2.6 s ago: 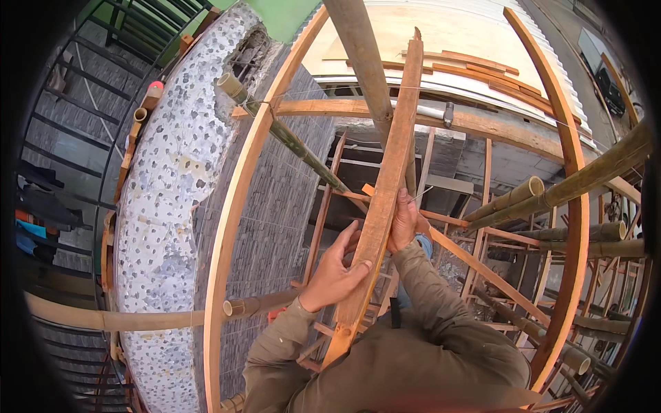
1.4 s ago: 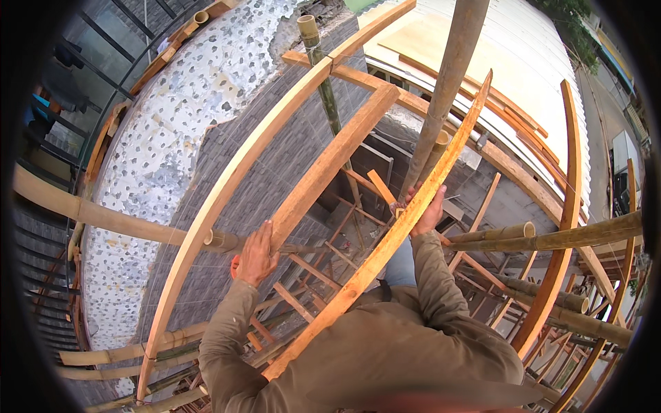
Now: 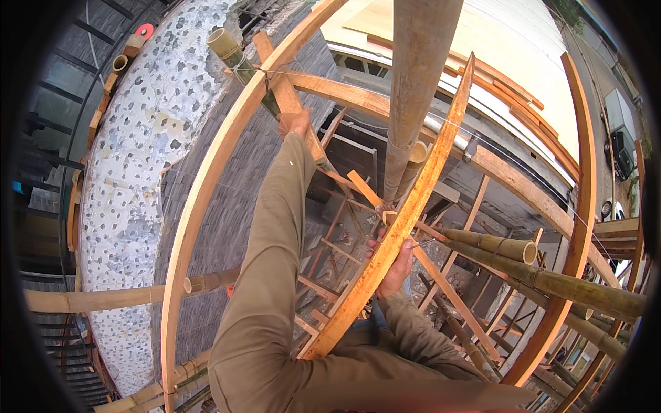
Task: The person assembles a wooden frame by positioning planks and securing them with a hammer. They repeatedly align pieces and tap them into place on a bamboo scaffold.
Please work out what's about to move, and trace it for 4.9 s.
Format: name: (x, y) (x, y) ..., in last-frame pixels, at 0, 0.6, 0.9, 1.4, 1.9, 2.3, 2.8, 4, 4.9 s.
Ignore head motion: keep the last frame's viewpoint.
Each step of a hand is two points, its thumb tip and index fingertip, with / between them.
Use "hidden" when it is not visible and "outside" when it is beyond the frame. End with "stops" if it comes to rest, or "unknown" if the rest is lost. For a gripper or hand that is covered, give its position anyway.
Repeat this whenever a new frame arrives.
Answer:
long orange wooden plank: (398, 232) (387, 228) (383, 230) (373, 219) (370, 212) (374, 196) (385, 174) (372, 218) (374, 222)
steel nail: hidden (413, 242) (413, 242) (403, 236) (390, 232) (419, 214) (371, 238) (440, 165) (445, 161)
left hand: (308, 113)/(288, 120) (301, 122)/(286, 129) (307, 122)/(291, 129) (385, 179)/(387, 188) (379, 203)/(373, 193) (386, 207)/(372, 189) (388, 209)/(371, 188) (393, 208)/(391, 206) (429, 172)/(441, 162)
right hand: (413, 241)/(394, 227) (396, 238)/(383, 236) (396, 240)/(384, 239) (373, 236)/(376, 239) (387, 236)/(367, 230) (417, 221)/(396, 221) (370, 238)/(363, 239) (443, 166)/(446, 157) (443, 164)/(448, 153)

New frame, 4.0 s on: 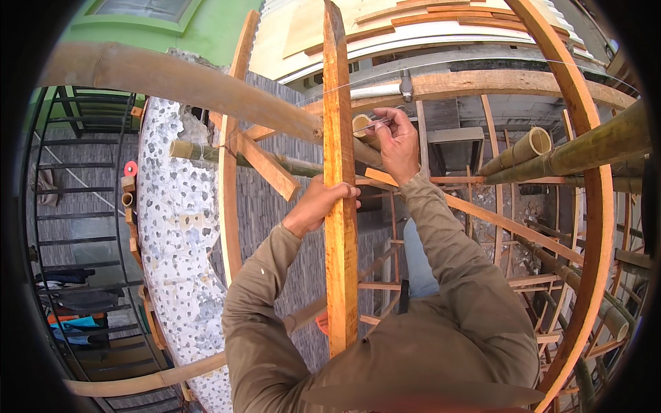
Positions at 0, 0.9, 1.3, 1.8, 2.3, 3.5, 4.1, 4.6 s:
long orange wooden plank: (341, 206) (341, 210) (349, 182) (351, 149) (351, 149) (349, 224) (366, 216) (380, 214)
white-handled hammer: (379, 90) (379, 90) (381, 92) (387, 86) (397, 89) (414, 130) (306, 41) (320, 66)
steel nail: (374, 124) (372, 119) hidden hidden hidden (329, 220) (346, 222) (359, 225)
left hand: (352, 189)/(355, 188) (361, 138)/(365, 122) (365, 130)/(362, 125) (363, 125)/(362, 119) (363, 129)/(359, 124) (338, 230)/(351, 232) (361, 226)/(364, 235) (377, 227)/(381, 236)
right hand: (377, 123)/(375, 114) (373, 122)/(374, 109) (393, 109)/(407, 87) (399, 77)/(409, 79) (412, 81)/(414, 81) (435, 128)/(448, 97) (287, 14)/outside (288, 53)/(292, 34)

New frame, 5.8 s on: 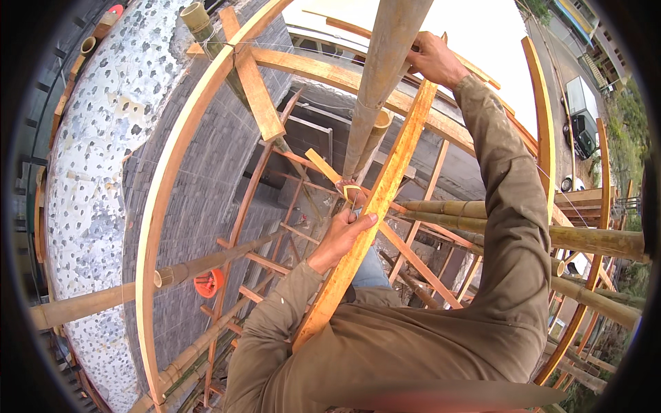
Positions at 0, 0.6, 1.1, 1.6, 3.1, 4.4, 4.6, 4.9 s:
long orange wooden plank: (378, 201) (377, 205) (380, 204) (379, 212) (333, 198) (291, 333) (289, 351) (287, 360)
white-handled hammer: (406, 67) (397, 86) (400, 94) (389, 105) (423, 234) (365, 230) (371, 227) (369, 246)
left hand: (373, 216)/(361, 224) (373, 215)/(363, 223) (375, 217)/(365, 223) (376, 217)/(367, 224) (327, 194)/(335, 201) (265, 345)/(273, 339) (283, 346)/(278, 342) (289, 353)/(283, 355)
right hand: (395, 50)/(392, 42) (391, 65)/(389, 52) (403, 59)/(403, 49) (389, 81)/(387, 70) (450, 215)/(442, 206) (367, 207)/(348, 203) (379, 198)/(364, 189) (367, 208)/(343, 200)

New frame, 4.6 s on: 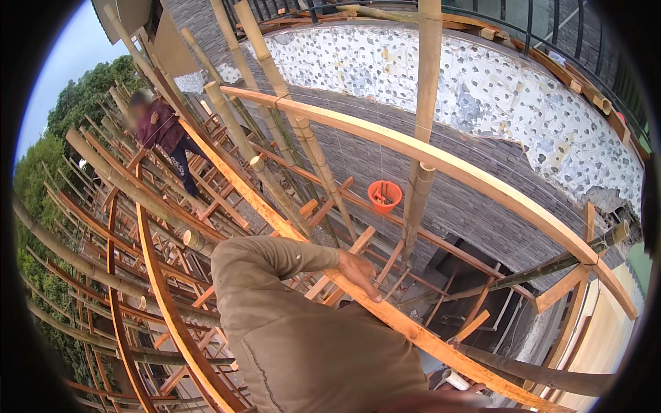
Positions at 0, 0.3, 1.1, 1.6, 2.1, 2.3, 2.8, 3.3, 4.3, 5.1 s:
long orange wooden plank: (362, 296) (359, 296) (473, 363) (490, 366) (492, 356) (498, 359) (495, 358) (512, 364) (520, 363) (505, 368)
white-handled hammer: (458, 381) (452, 382) (460, 376) (490, 390) (477, 395) (451, 375) (460, 369) (470, 368) (471, 364) (469, 372)
left hand: (379, 298)/(365, 284) (378, 307)/(358, 290) (372, 288)/(371, 274) (399, 299)/(383, 291) (455, 323)/(436, 324) (483, 340)/(463, 337) (506, 353)/(487, 349) (515, 359)/(495, 355) (508, 344)/(492, 344) (540, 391)/(542, 393)
right hand: (487, 389)/(487, 375) (492, 383)/(492, 363) (478, 378)/(480, 371) (507, 391)/(501, 389) (494, 396)/(494, 391) (466, 371)/(463, 368) (473, 361)/(473, 361) (484, 358)/(482, 362) (485, 353)/(484, 358) (484, 365)/(482, 365)

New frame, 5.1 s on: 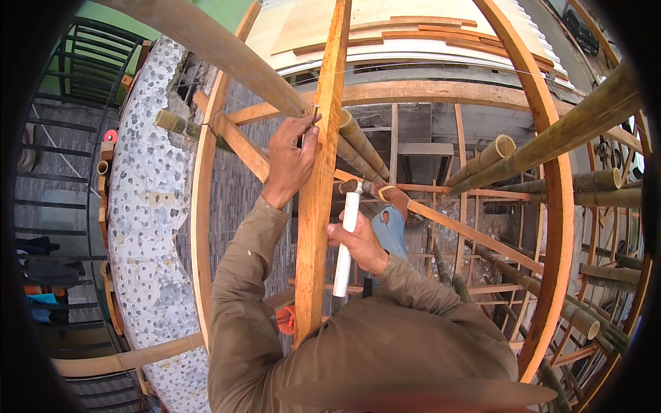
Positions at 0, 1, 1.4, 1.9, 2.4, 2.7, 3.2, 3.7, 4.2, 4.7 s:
long orange wooden plank: (315, 206) (315, 215) (316, 206) (318, 200) (314, 211) (314, 214) (314, 219) (315, 220) (318, 206) (314, 201)
white-handled hammer: (348, 232) (343, 237) (347, 231) (382, 215) (407, 171) (422, 157) (431, 162) (393, 157) (402, 182) (397, 182)
steel nail: (313, 117) (325, 141) (341, 122) (351, 114) stops
left hand: (314, 131)/(316, 121) (324, 142)/(328, 135) (334, 129)/(339, 122) (347, 115)/(351, 114) (347, 109)/(351, 111) (347, 111)/(348, 113) (345, 112)/(347, 116) (344, 116)/(346, 117) (302, 205)/(315, 204) (318, 242)/(324, 239)
right hand: (329, 227)/(337, 219) (328, 229)/(335, 221) (331, 221)/(336, 218) (374, 198)/(376, 195) (406, 175)/(403, 160) (424, 167)/(434, 146) (427, 171)/(435, 151) (397, 167)/(403, 147) (399, 187)/(401, 172) (390, 188)/(398, 172)

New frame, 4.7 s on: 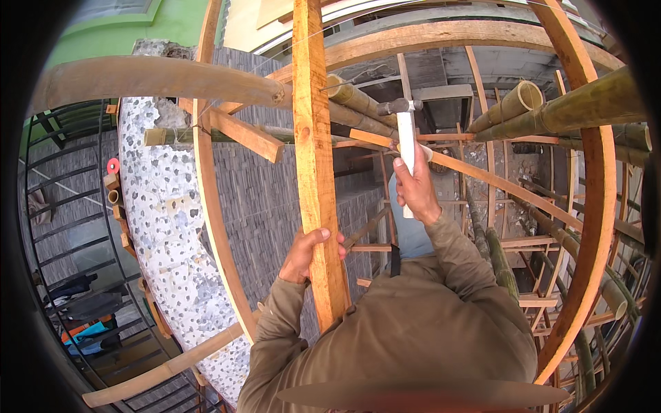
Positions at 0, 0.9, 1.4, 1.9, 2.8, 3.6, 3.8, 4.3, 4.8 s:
long orange wooden plank: (316, 186) (325, 161) (328, 152) (331, 153) (343, 151) (334, 162) (320, 176) (290, 171) (265, 161)
short wooden plank: (236, 130) (236, 130) (219, 126) (217, 120) (235, 102) (225, 102) (225, 102) hidden hidden
white-handled hammer: (406, 150) (306, 154) (291, 114) (287, 80) (289, 62) (283, 138) (303, 182) (393, 215) (406, 224)
left hand: (326, 231)/(335, 223) (338, 232)/(343, 228) (344, 230)/(349, 225) (349, 225)/(358, 217) (357, 227)/(360, 214) (345, 235)/(349, 226) (331, 242)/(339, 228) (311, 255)/(324, 238) (310, 258)/(323, 237)
right hand: (398, 160)/(406, 137) (293, 170)/(304, 161) (275, 126)/(288, 117) (284, 100)/(286, 84) (289, 80)/(294, 57) (297, 149)/(291, 126) (328, 200)/(325, 184) (393, 229)/(398, 224) (402, 236)/(408, 229)

